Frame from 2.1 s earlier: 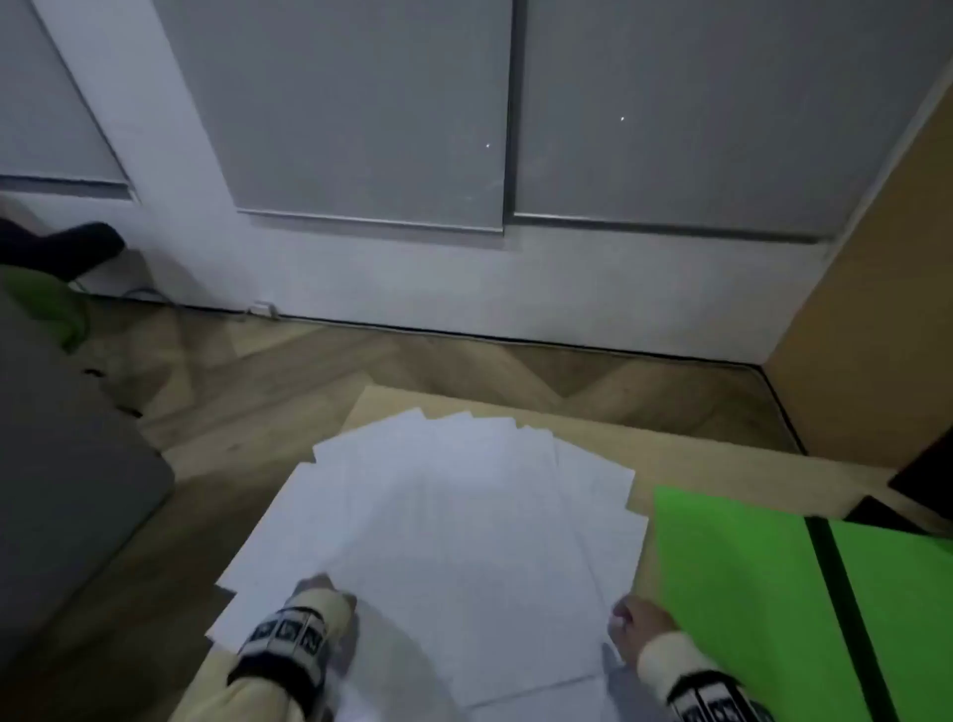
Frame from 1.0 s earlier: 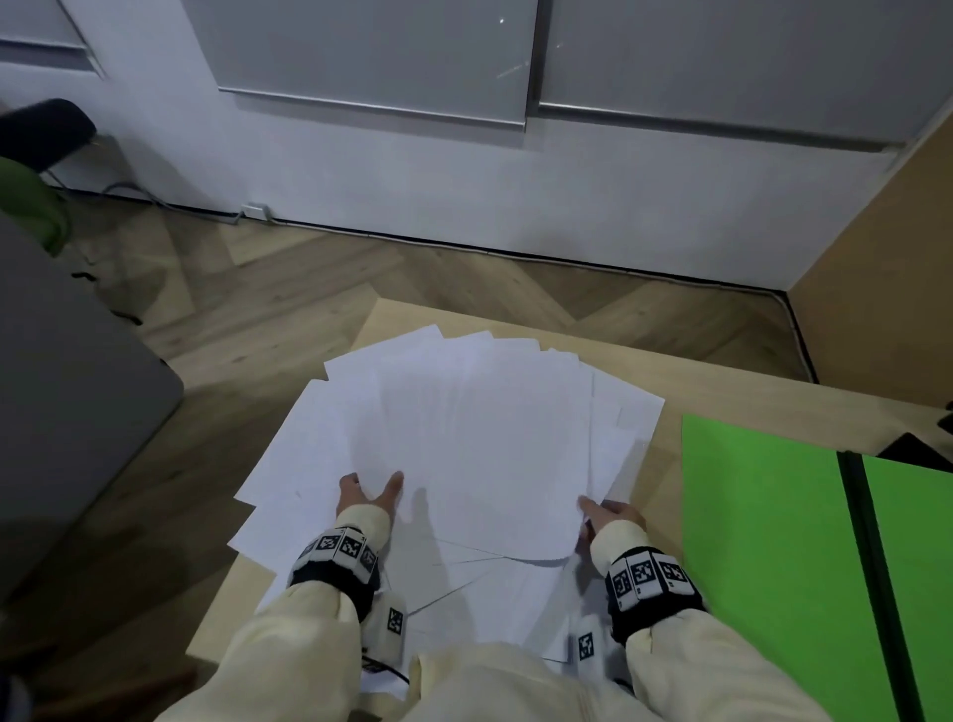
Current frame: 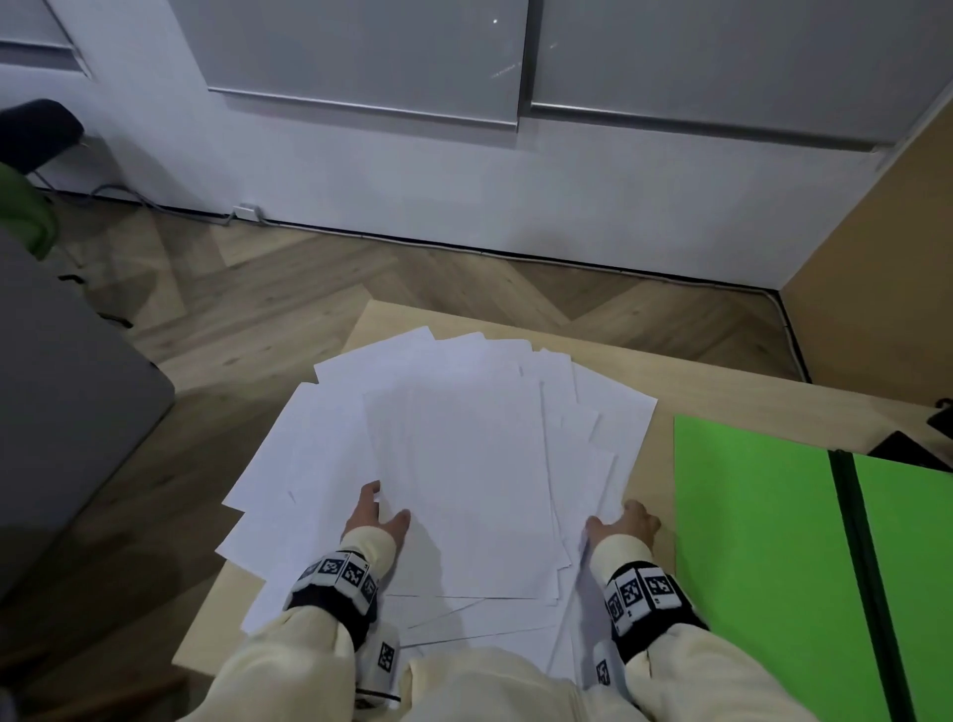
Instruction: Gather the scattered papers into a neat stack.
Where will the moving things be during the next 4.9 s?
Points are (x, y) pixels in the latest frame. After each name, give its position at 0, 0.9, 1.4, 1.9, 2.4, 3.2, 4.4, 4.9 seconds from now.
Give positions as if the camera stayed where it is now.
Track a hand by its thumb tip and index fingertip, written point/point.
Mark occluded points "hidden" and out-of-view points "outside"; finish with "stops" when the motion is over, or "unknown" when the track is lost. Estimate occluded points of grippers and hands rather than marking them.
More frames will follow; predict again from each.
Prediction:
stack of white paper sheets: (465, 484) (462, 490) (484, 481) (499, 484) (489, 493) (496, 492) (493, 490) (485, 500)
left hand: (406, 511)/(381, 487) (351, 526)/(309, 521) (354, 509)/(352, 509) (383, 479)/(385, 480) (397, 483)/(390, 498) (444, 510)/(435, 522) (421, 472)/(399, 450) (351, 482)/(329, 494)
right hand: (595, 523)/(627, 511) (556, 549)/(607, 539) (600, 532)/(627, 538) (617, 540)/(639, 553) (567, 552)/(621, 551) (586, 535)/(624, 535) (614, 538)/(627, 537) (619, 539)/(638, 530)

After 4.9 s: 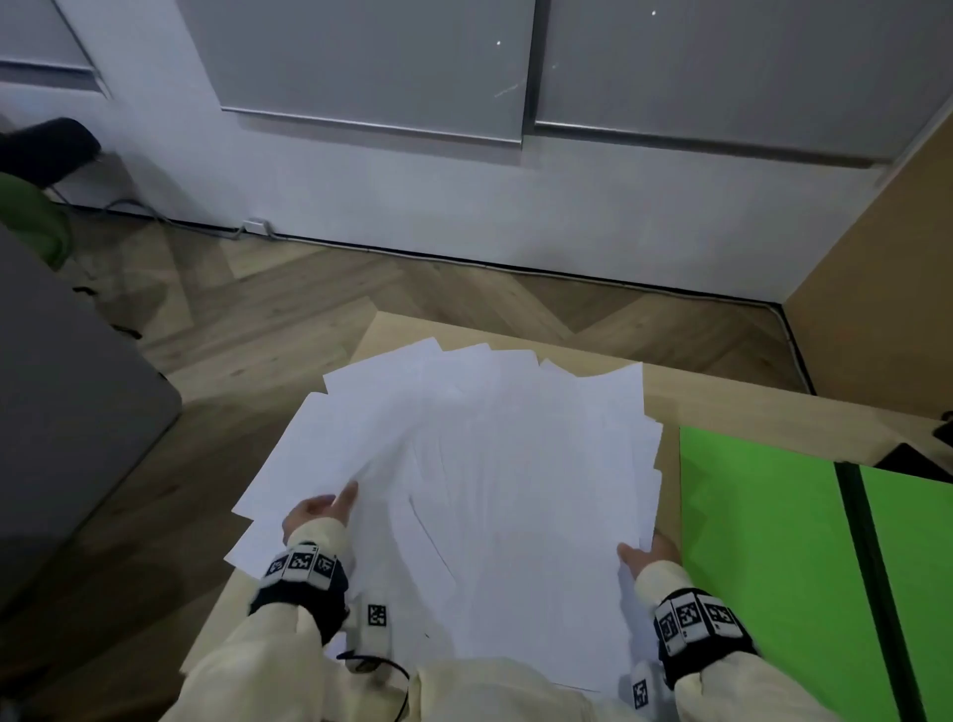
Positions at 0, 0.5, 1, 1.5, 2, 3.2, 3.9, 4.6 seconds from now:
stack of white paper sheets: (491, 509) (525, 496) (499, 507) (487, 510) (495, 511) (502, 503) (499, 504) (492, 494)
left hand: (360, 490)/(337, 502) (388, 492)/(366, 487) (408, 537)/(398, 525) (457, 528)/(417, 525) (474, 546)/(426, 534) (353, 508)/(290, 504) (380, 515)/(343, 522) (386, 502)/(343, 491)
right hand: (626, 550)/(645, 541) (671, 541)/(697, 542) (619, 539)/(646, 551) (572, 531)/(611, 523) (567, 536)/(616, 546) (629, 540)/(660, 545) (609, 546)/(649, 540) (588, 525)/(627, 520)

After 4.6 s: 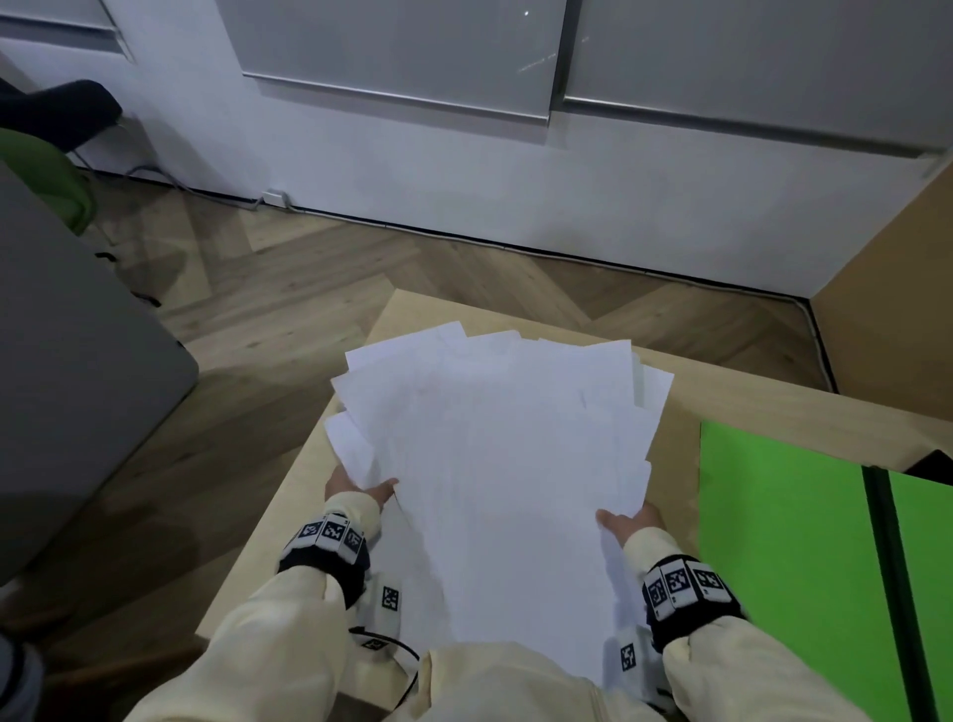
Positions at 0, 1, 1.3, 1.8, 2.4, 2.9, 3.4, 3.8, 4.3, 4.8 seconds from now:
stack of white paper sheets: (506, 479) (519, 486) (523, 485) (527, 495) (522, 491) (509, 478) (519, 477) (521, 494) (509, 501) (510, 502)
left hand: (399, 482)/(357, 468) (448, 478)/(418, 461) (446, 491)/(428, 475) (440, 468)/(420, 472) (439, 448)/(421, 452) (432, 442)/(380, 449) (445, 449)/(404, 446) (446, 490)/(419, 474) (420, 485)/(393, 468) (429, 487)/(402, 490)
right hand: (603, 516)/(642, 512) (594, 498)/(615, 501) (592, 510)/(646, 515) (620, 520)/(660, 520) (602, 496)/(624, 502) (571, 496)/(602, 478) (585, 494)/(635, 485) (582, 533)/(630, 516) (633, 555)/(644, 550) (678, 510)/(672, 510)

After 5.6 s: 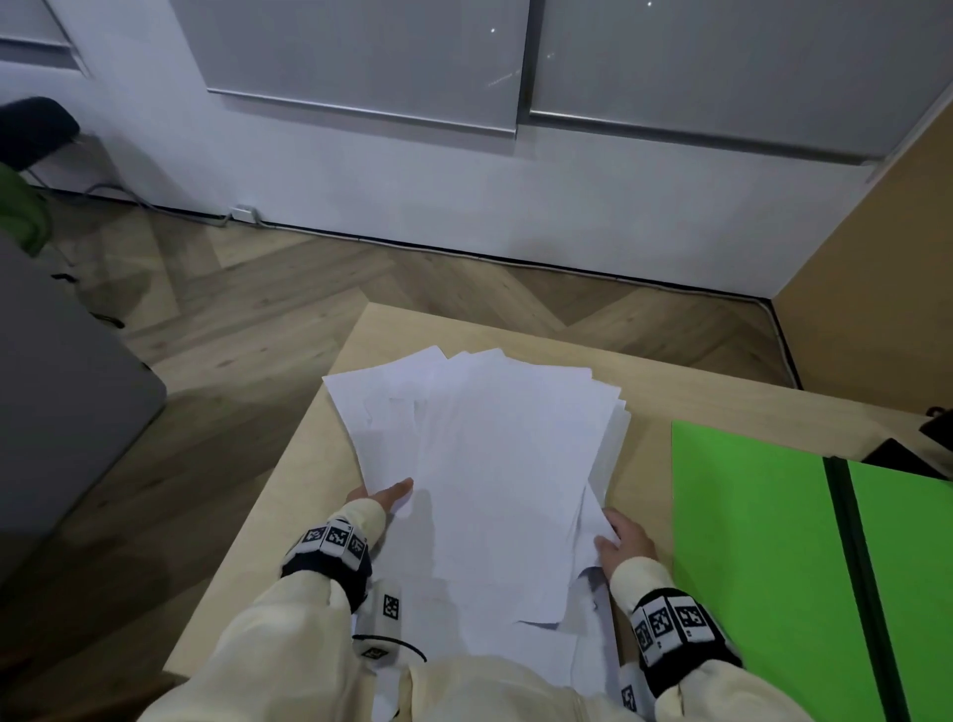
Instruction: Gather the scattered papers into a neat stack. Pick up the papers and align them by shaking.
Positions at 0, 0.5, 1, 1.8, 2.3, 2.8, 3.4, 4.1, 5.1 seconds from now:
stack of white paper sheets: (488, 506) (493, 503) (498, 475) (572, 309) (574, 323) (570, 275) (573, 348) (569, 356) (525, 353)
left hand: (413, 478)/(372, 496) (418, 505)/(376, 498) (425, 492)/(394, 474) (427, 370)/(396, 371) (443, 379)/(432, 361) (478, 341)/(455, 369) (477, 418)/(447, 382) (451, 404)/(442, 385) (449, 401)/(422, 387)
right hand: (602, 541)/(598, 514) (602, 522)/(628, 521) (572, 507)/(630, 502) (613, 403)/(632, 390) (627, 370)/(658, 358) (639, 344)/(674, 351) (644, 399)/(670, 372) (627, 421)/(627, 401) (615, 408)/(634, 378)

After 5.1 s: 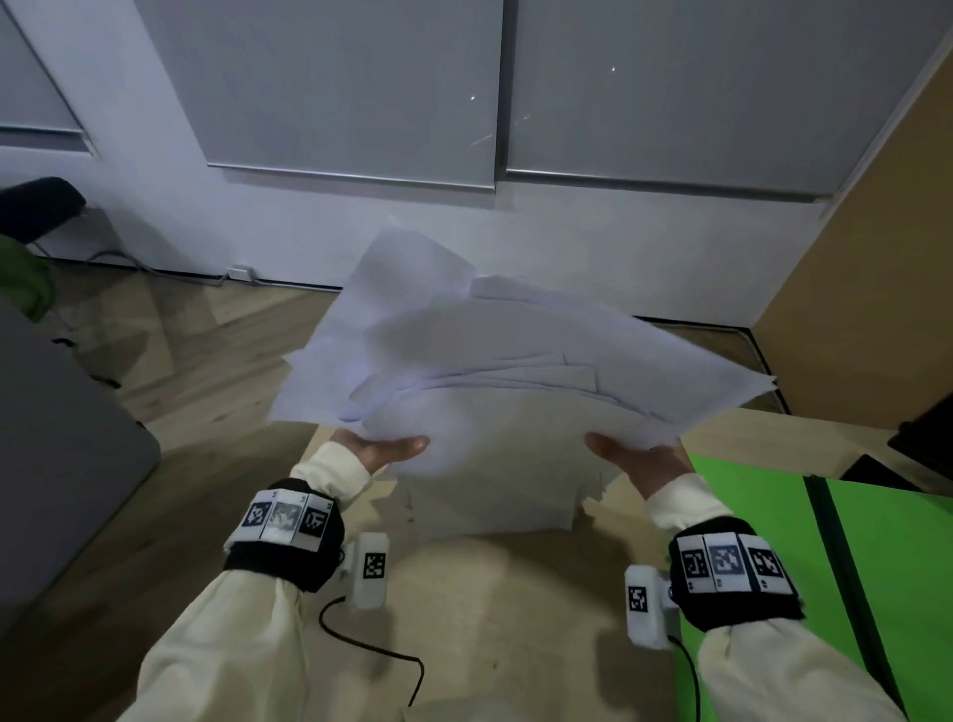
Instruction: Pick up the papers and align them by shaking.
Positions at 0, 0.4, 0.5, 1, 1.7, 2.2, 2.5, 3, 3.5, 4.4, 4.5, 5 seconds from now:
stack of white paper sheets: (503, 390) (484, 378) (487, 378) (495, 389) (503, 413) (526, 348) (514, 397) (516, 410) (538, 349) (552, 400) (550, 397) (541, 414)
left hand: (434, 438)/(409, 427) (412, 415)/(392, 418) (415, 412)/(390, 415) (412, 415)/(387, 400) (409, 446)/(405, 416) (443, 409)/(426, 389) (450, 439)/(437, 417) (451, 434)/(433, 404) (481, 388)/(446, 377) (452, 325)/(437, 331) (469, 344)/(441, 348) (466, 354)/(445, 363)
right hand: (590, 437)/(606, 408) (649, 418)/(648, 404) (651, 415)/(648, 406) (606, 476)/(612, 436) (587, 461)/(602, 410) (585, 408)/(614, 379) (585, 450)/(603, 422) (588, 433)/(602, 392) (599, 373)/(623, 372) (613, 399)/(633, 394) (604, 402)/(622, 401) (620, 348)/(624, 342)

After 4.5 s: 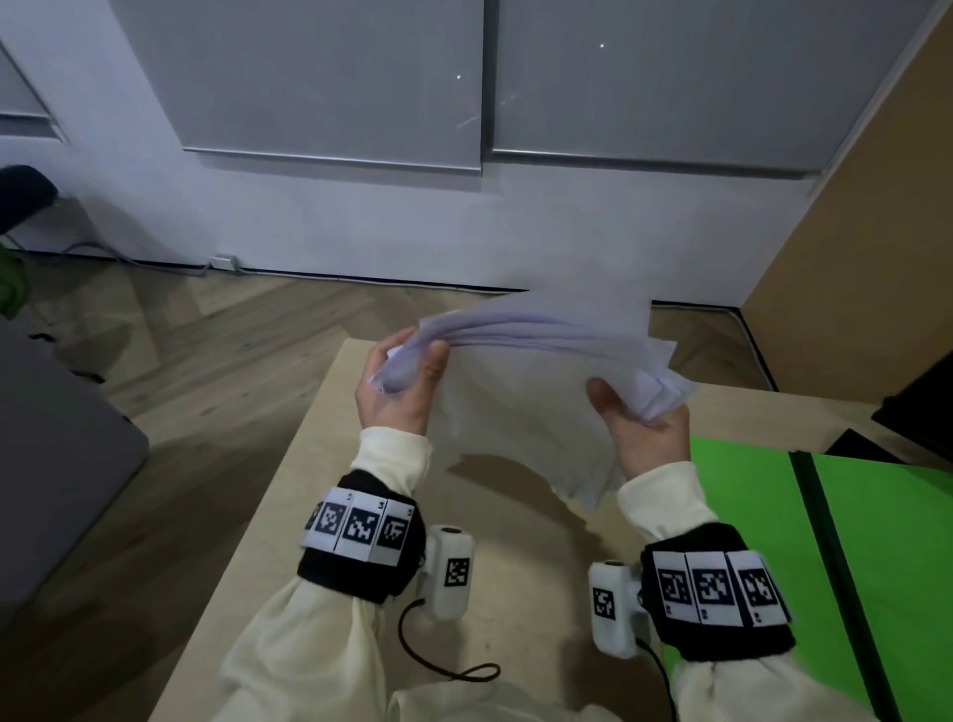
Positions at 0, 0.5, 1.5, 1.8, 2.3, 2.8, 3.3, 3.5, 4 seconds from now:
stack of white paper sheets: (533, 380) (525, 397) (526, 403) (518, 406) (528, 424) (530, 422) (516, 415) (539, 379) (528, 410)
left hand: (448, 326)/(421, 332) (448, 338)/(427, 348) (459, 353)/(442, 352) (472, 360)/(457, 362) (453, 361)/(448, 378) (446, 334)/(428, 380) (487, 363)/(457, 354) (459, 367)/(445, 339) (484, 380)/(459, 347)
right hand: (589, 383)/(606, 382) (602, 327)/(606, 321) (620, 380)/(608, 359) (569, 409)/(583, 392) (622, 361)/(614, 378) (639, 357)/(627, 360) (573, 383)/(587, 385) (603, 364)/(616, 358) (579, 387)/(589, 383)

